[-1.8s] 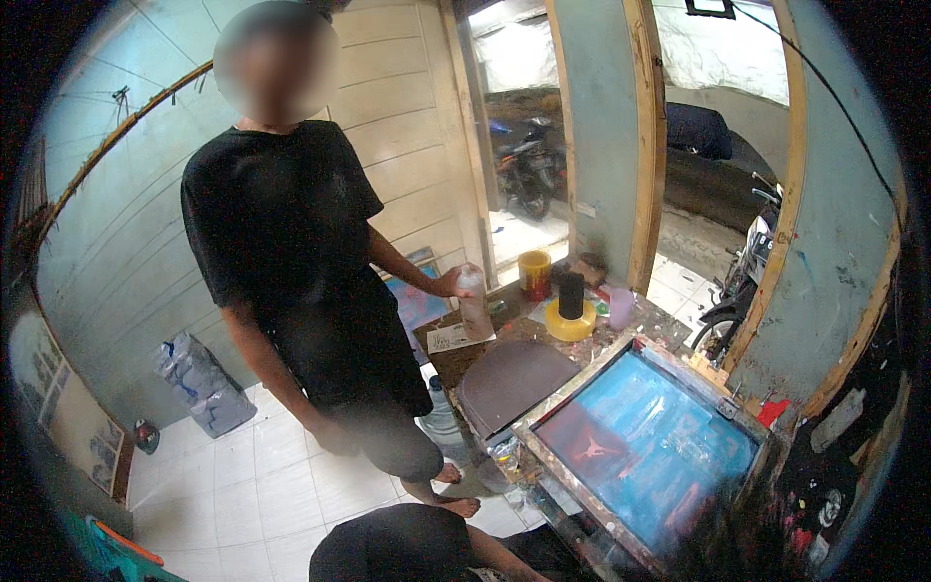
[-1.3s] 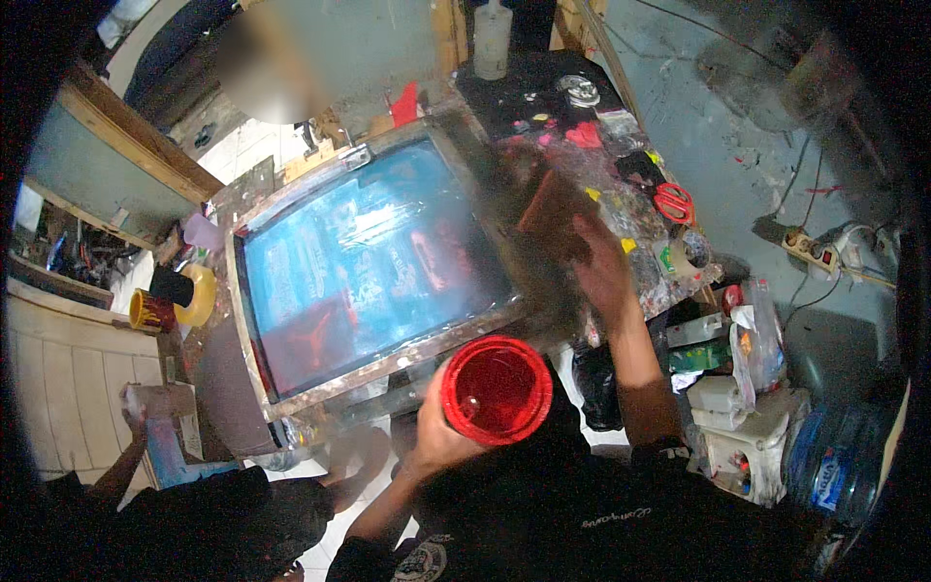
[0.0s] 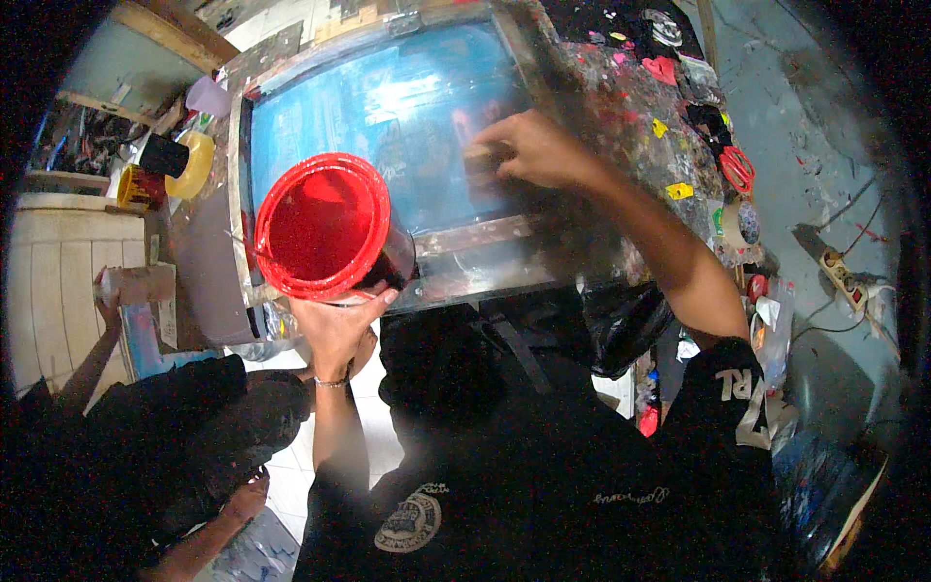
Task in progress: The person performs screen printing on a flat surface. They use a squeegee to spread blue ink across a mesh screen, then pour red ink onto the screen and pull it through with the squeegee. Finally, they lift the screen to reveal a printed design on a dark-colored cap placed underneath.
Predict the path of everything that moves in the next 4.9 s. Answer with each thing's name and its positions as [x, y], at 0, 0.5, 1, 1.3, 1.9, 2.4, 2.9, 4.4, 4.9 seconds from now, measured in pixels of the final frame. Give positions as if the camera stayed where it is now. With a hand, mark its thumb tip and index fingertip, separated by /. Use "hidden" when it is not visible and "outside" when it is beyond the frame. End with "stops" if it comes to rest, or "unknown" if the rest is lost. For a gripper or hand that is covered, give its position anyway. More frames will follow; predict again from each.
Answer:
red ink tub: [335, 228] [317, 196] [320, 185] [314, 177] [302, 199] [292, 210] [292, 211] [300, 242] [300, 247]
red plastic spoon: [247, 244] [234, 211] [246, 206] [235, 202] [217, 235] [206, 250] [209, 250] [210, 284] [217, 292]
small wooden squeegee: [487, 157] [496, 213] [500, 218] [513, 173] [495, 194] [502, 187] [505, 161] [643, 120] [643, 120]
left hand: [391, 289]/[322, 250] [382, 257]/[301, 219] [380, 242]/[309, 205] [373, 232]/[310, 206] [356, 238]/[327, 236] [354, 248]/[337, 253] [353, 248]/[336, 251] [366, 281]/[337, 258] [363, 285]/[330, 261]
right hand: [500, 171]/[475, 146] [517, 230]/[492, 207] [522, 251]/[497, 212] [546, 194]/[541, 160] [507, 195]/[494, 168] [510, 190]/[499, 164] [526, 166]/[510, 140] [514, 221]/[528, 204] [513, 216]/[526, 204]

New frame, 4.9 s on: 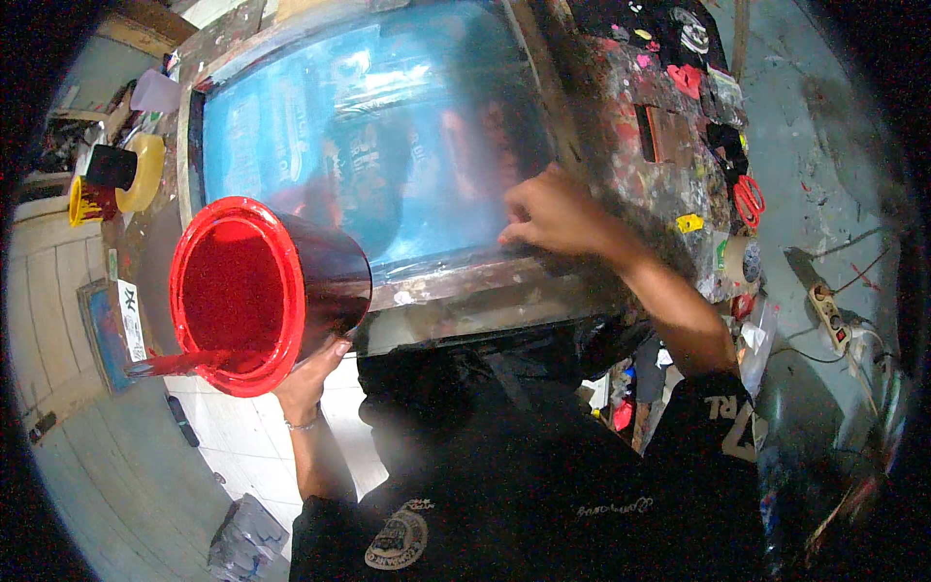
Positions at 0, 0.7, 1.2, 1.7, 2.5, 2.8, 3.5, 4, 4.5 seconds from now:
red ink tub: [265, 294] [263, 307] [266, 304] [273, 305] [278, 313] [268, 293] [262, 256] [315, 208] [393, 140]
red plastic spoon: [182, 362] [191, 379] [194, 371] [196, 371] [195, 373] [186, 336] [179, 307] [249, 243] [388, 141]
small wooden squeegee: [659, 132] [659, 132] [659, 132] [659, 132] [659, 132] [659, 132] [505, 230] [509, 259] [513, 258]
left hand: [341, 333]/[301, 307] [343, 344]/[295, 316] [341, 343]/[288, 311] [347, 343]/[289, 308] [344, 350]/[278, 320] [322, 329]/[265, 315] [339, 313]/[244, 275] [382, 279]/[288, 220] [433, 199]/[332, 115]
right hand: [508, 240]/[524, 226] [489, 248]/[504, 227] [479, 242]/[501, 223] [539, 231]/[543, 205] [525, 222]/[537, 208] [674, 134]/[690, 134] [538, 243]/[529, 208] [526, 277]/[526, 227] [394, 166]/[390, 101]

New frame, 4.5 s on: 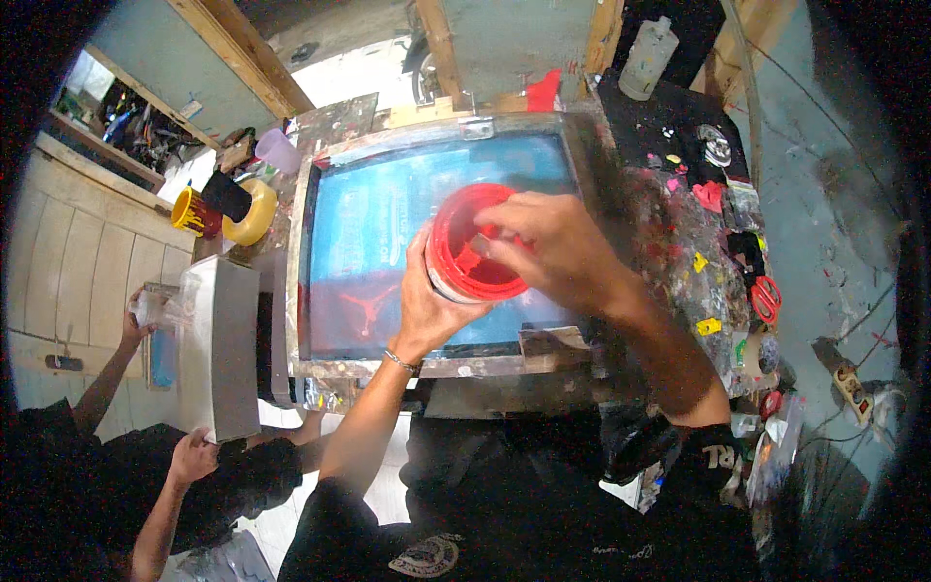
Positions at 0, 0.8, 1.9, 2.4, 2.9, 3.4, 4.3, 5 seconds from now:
red ink tub: [474, 247] [467, 247] [460, 185] [460, 185] [470, 192] [462, 191] [451, 190] [453, 191]
red plastic spoon: [477, 247] [484, 261] [481, 158] [496, 155] [496, 171] [514, 153] [587, 169] [565, 173]
left hand: [498, 296]/[433, 220] [495, 296]/[421, 225] [480, 232]/[425, 173] [476, 236]/[424, 174] [480, 239]/[429, 177] [472, 245]/[422, 180] stops
right hand: [480, 264]/[481, 222] [501, 257]/[498, 244] [480, 140]/[479, 134] [519, 126]/[517, 136] [492, 153]/[492, 157] [546, 126]/[542, 133] [646, 142]/[637, 146] [622, 144]/[615, 146]

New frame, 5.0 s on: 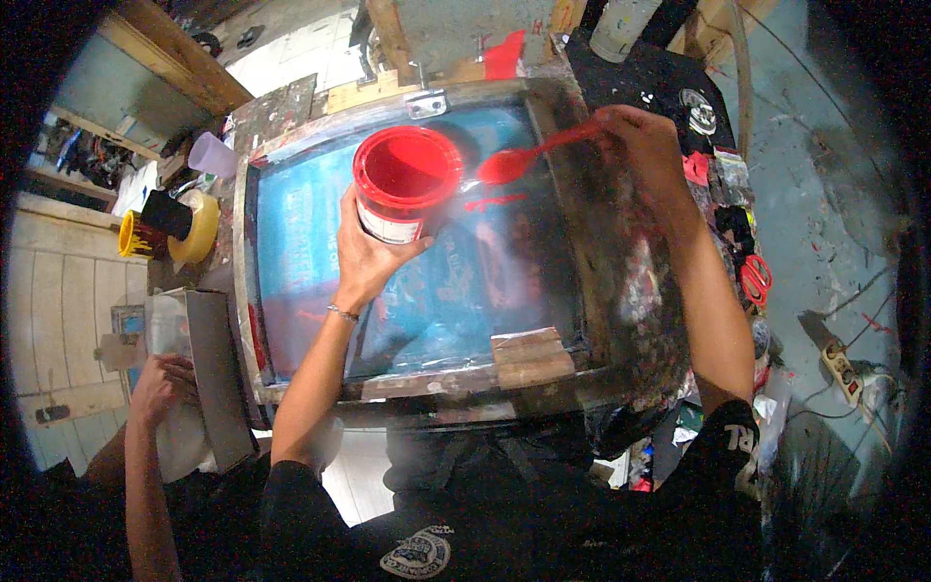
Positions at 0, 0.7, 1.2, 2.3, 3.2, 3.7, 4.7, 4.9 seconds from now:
red ink tub: [406, 182] [401, 185] [403, 185] [410, 189] [441, 182] [542, 69] [637, 82] [637, 82]
red plastic spoon: [535, 151] [519, 150] [555, 152] [531, 126] [433, 118] [511, 7] hidden hidden
small wooden squeegee: [531, 358] [531, 358] [531, 358] [531, 358] [531, 358] [531, 358] [516, 348] [520, 308]
left hand: [430, 241]/[369, 176] [427, 244]/[366, 180] [427, 244]/[367, 180] [431, 248]/[368, 182] [469, 249]/[391, 171] [572, 138]/[520, 58] [439, 338]/[416, 295] [439, 387]/[421, 363]
right hand: [603, 117]/[593, 119] [574, 111]/[569, 113] [612, 118]/[602, 121] [604, 101]/[594, 105] [429, 108]/[426, 92] [783, 204]/[759, 190] [514, 379]/[503, 349] [530, 323]/[513, 303]

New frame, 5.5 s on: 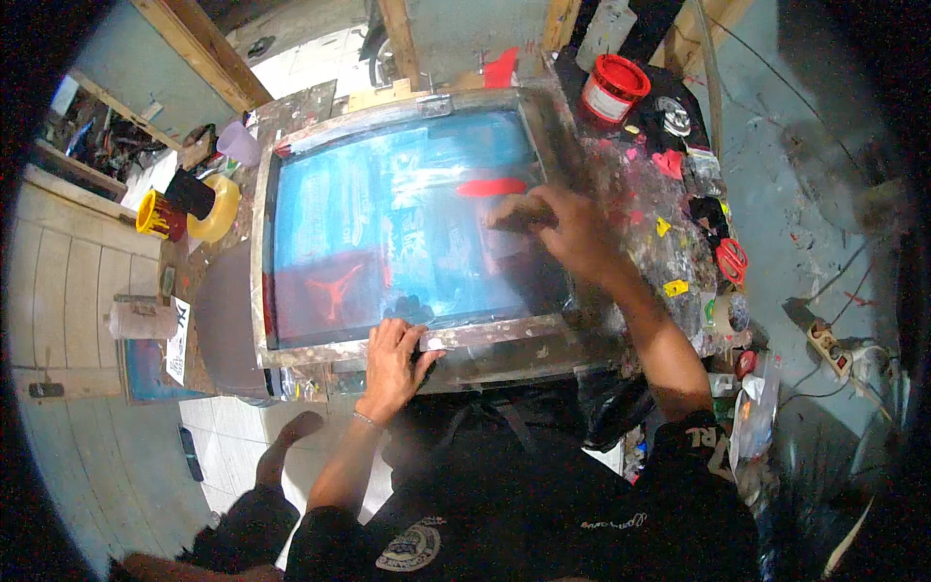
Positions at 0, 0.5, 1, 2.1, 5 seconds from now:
small wooden squeegee: [519, 214] [504, 177] [490, 174] [510, 290] hidden
left hand: [438, 354]/[424, 330] [437, 355]/[423, 332] [437, 356]/[424, 332] [437, 350]/[422, 328] [246, 291]/[258, 310]
right hand: [543, 230]/[532, 200] [520, 184]/[509, 162] [507, 178]/[489, 162] [524, 300]/[510, 285] unknown

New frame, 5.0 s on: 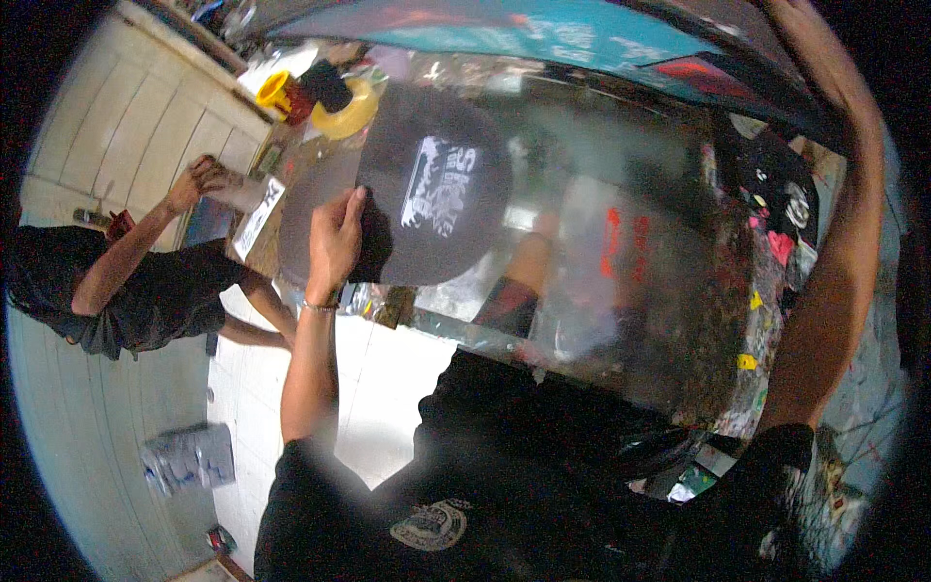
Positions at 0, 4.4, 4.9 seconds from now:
dark gray cap panel with white print: [433, 186] [600, 255] [602, 254]
left hand: [359, 197]/[361, 220] [540, 305]/[550, 235] [541, 304]/[553, 235]

